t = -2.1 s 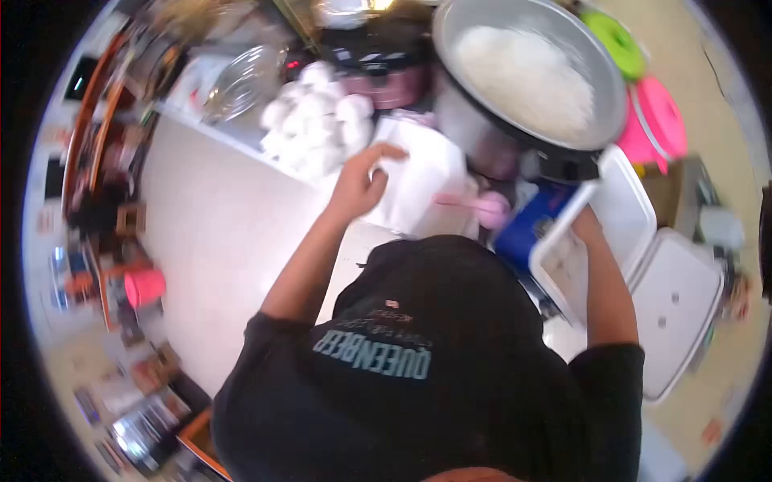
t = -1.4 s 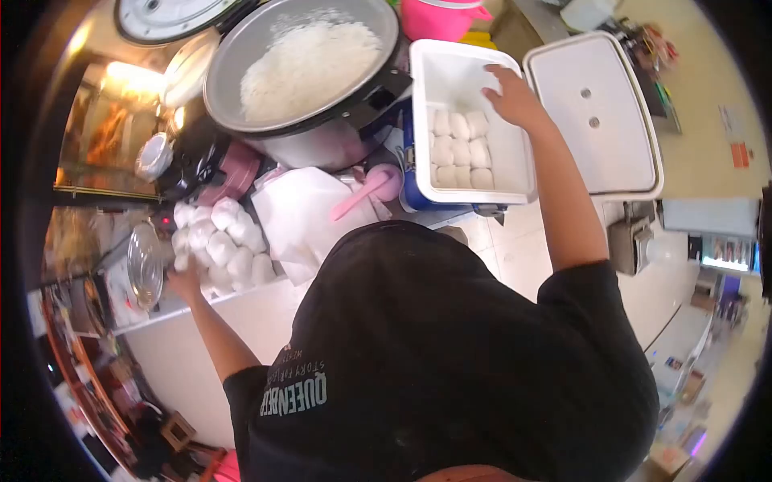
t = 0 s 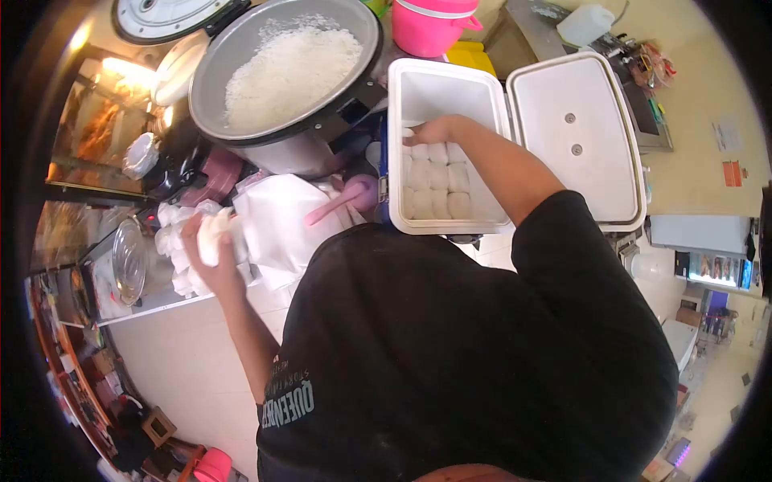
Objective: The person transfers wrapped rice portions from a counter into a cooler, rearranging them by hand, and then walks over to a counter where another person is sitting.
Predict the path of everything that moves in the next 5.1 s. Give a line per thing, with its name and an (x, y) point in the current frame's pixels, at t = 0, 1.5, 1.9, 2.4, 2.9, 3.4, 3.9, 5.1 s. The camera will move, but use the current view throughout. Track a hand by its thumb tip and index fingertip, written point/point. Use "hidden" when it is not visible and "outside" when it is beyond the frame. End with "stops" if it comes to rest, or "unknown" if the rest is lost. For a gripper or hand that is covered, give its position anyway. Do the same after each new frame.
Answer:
white wrapped rice portion: (212, 239) (413, 109) (410, 105) (402, 114) hidden hidden hidden (425, 109)
white wrapped rice portion: hidden hidden hidden hidden hidden (176, 246) (186, 247) (433, 110)
left hand: (225, 232)/(198, 215) (311, 209)/(310, 173) (428, 231)/(436, 207) (430, 232)/(443, 205) (432, 232)/(444, 208) (214, 231)/(187, 234) (207, 248)/(172, 240) (438, 151)/(437, 133)
right hand: (402, 145)/(411, 126) (404, 106)/(414, 107) (400, 120)/(423, 107) (396, 111)/(402, 113) (392, 118)/(396, 118) (422, 94)/(429, 91) (440, 143)/(437, 115) (427, 114)/(453, 107)

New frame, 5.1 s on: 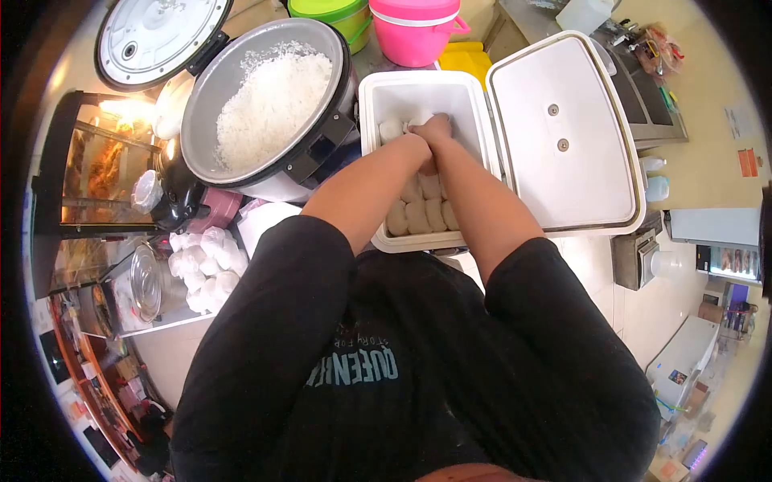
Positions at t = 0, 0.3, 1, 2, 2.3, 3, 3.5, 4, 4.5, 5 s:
white wrapped rice portion: hidden hidden hidden (211, 291) (240, 273) (402, 166) (420, 104) (428, 126) (425, 134) hidden
white wrapped rice portion: hidden hidden hidden hidden hidden (240, 290) (246, 297) (248, 316) (233, 282) (399, 142)
left hand: (423, 166)/(423, 147) (421, 163)/(422, 146) (416, 191)/(425, 176) (237, 287)/(215, 280) (255, 283)/(228, 268) (257, 291)/(235, 287) (255, 297)/(231, 288) (257, 316)/(234, 310) (246, 284)/(219, 269) (414, 174)/(384, 99)
right hand: (410, 129)/(438, 118) (405, 136)/(413, 134) (403, 118)/(399, 126) (365, 194)/(362, 158) (297, 283)/(290, 231) (400, 165)/(410, 122) (419, 116)/(437, 89) (417, 125)/(430, 118) (405, 122)/(409, 126) (404, 113)/(392, 94)

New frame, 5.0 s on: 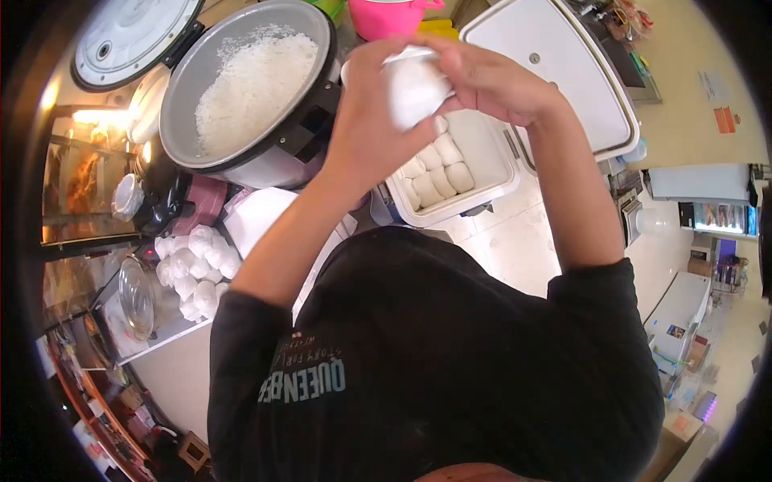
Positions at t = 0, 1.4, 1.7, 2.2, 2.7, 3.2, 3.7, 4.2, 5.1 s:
white wrapped rice portion: (415, 92) (412, 93) (414, 93) (416, 93) (415, 97) (422, 98) (430, 98) stops
left hand: (430, 122)/(403, 50) (414, 126)/(412, 119) (416, 128)/(418, 119) (412, 129)/(416, 115) (406, 128)/(410, 118) (423, 109)/(427, 103) (429, 136)/(440, 112) (443, 143)/(446, 116) (217, 235)/(182, 245)
right hand: (424, 62)/(401, 52) (427, 105)/(417, 87) (428, 113)/(414, 90) (430, 123)/(420, 98) (439, 134)/(420, 105) (449, 129)/(441, 125) (474, 164)/(461, 144) (471, 166)/(461, 156) (338, 228)/(329, 221)

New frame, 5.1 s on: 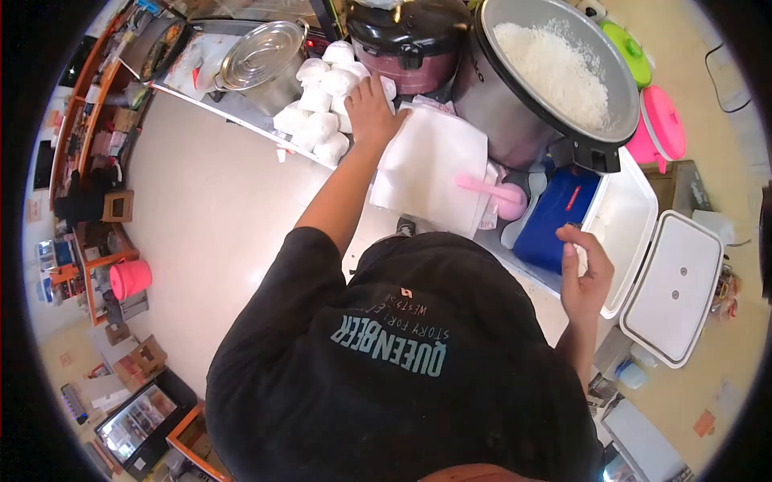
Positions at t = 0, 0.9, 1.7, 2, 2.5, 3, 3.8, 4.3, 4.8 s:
white wrapped rice portion: (380, 89) (523, 216) (564, 254) (566, 251) (568, 257) stops
white wrapped rice portion: hidden (411, 105) (432, 139) (594, 215) (574, 265) (577, 264) (593, 266) (577, 264) (576, 267)
left hand: (403, 108)/(372, 75) (452, 153)/(445, 107) (431, 133)/(420, 110) (602, 225)/(593, 182) (573, 265)/(577, 269) (587, 255)/(588, 259) (558, 249)/(567, 253) (559, 248)/(571, 246) (561, 249)/(572, 243)
right hand: (570, 244)/(567, 233) (548, 206)/(536, 187) (568, 254)/(568, 234) (569, 266)/(574, 237) (589, 290)/(584, 272) (596, 268)/(594, 243) (604, 266)/(598, 251) (584, 271)/(584, 252) (579, 265)/(573, 253)

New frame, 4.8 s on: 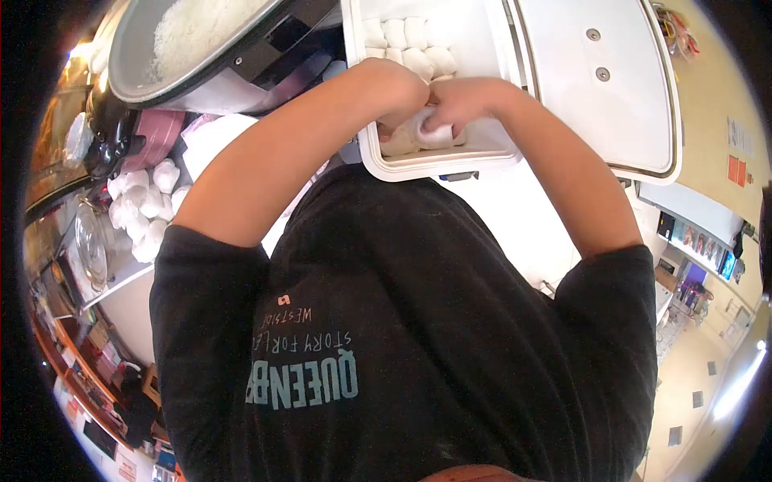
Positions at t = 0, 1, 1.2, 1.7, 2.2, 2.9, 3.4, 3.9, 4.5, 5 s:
white wrapped rice portion: (182, 199) (182, 199) (185, 206) (189, 191) (421, 61) (448, 116) (438, 122) (454, 128) hidden hidden
left hand: (377, 139)/(395, 114) (228, 195)/(231, 173) (182, 227)/(163, 223) (194, 197)/(171, 194) (424, 102)/(422, 24) (454, 133)/(456, 114) (419, 138)/(414, 116) (415, 138)/(413, 128) (253, 184)/(259, 169) (171, 232)/(147, 239)
right hand: (421, 132)/(415, 117) (394, 104)/(402, 103) (389, 104)/(400, 102) (389, 108)/(402, 106) (392, 139)/(412, 102) (473, 119)/(467, 95) (455, 135)/(438, 107) (476, 144)/(446, 108) (446, 131)/(440, 104) (443, 131)/(435, 87)

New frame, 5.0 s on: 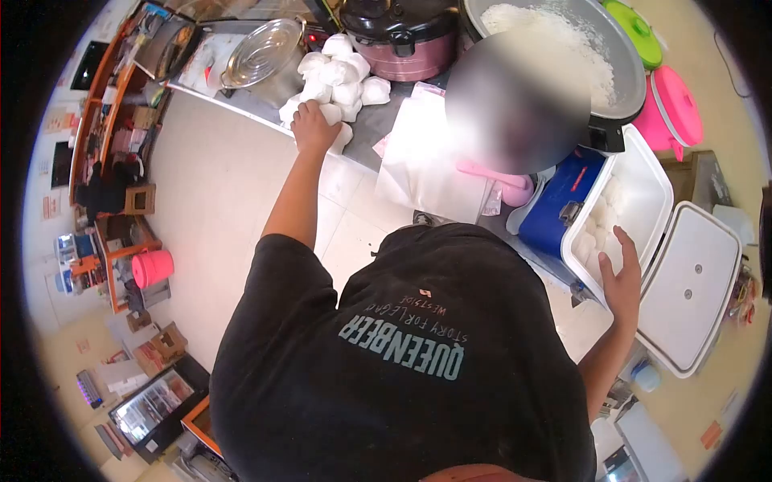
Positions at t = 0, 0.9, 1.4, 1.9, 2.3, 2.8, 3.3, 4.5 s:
white wrapped rice portion: (326, 114) (688, 268) (611, 257) (605, 262) (605, 266) (594, 266) (591, 257) hidden
left hand: (338, 124)/(317, 105) (616, 257)/(635, 246) (577, 270)/(583, 265) (580, 258)/(587, 267) (575, 259)/(582, 261) (577, 252)/(578, 255) (591, 235)/(592, 236) (436, 123)/(424, 104)
right hand: (606, 255)/(618, 229) (674, 264)/(691, 242) (609, 267)/(618, 242) (604, 271)/(606, 246) (604, 276)/(600, 257) (592, 280)/(595, 270) (584, 277)/(586, 249) (631, 198)/(633, 166)

